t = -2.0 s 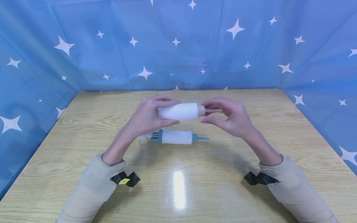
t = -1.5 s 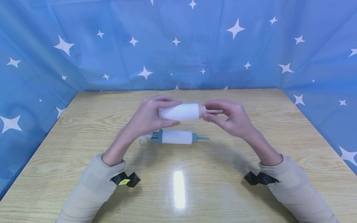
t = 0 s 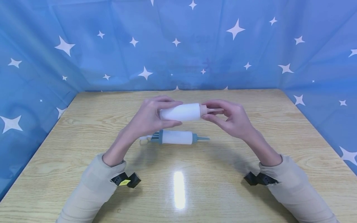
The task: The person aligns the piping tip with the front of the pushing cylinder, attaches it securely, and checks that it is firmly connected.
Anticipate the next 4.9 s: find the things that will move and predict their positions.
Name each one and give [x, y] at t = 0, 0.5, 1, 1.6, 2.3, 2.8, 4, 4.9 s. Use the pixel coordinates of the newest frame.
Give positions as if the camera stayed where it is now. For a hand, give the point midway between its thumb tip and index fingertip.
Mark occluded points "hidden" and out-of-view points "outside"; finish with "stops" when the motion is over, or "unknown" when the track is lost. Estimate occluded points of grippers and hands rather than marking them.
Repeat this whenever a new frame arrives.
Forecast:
long pink piping tip: [208, 110] [208, 112] [208, 112] [208, 113] [210, 107] [205, 106] [198, 112] [197, 116]
left hand: [186, 115] [186, 115] [186, 115] [186, 116] [182, 114] [175, 111] [168, 114] [170, 117]

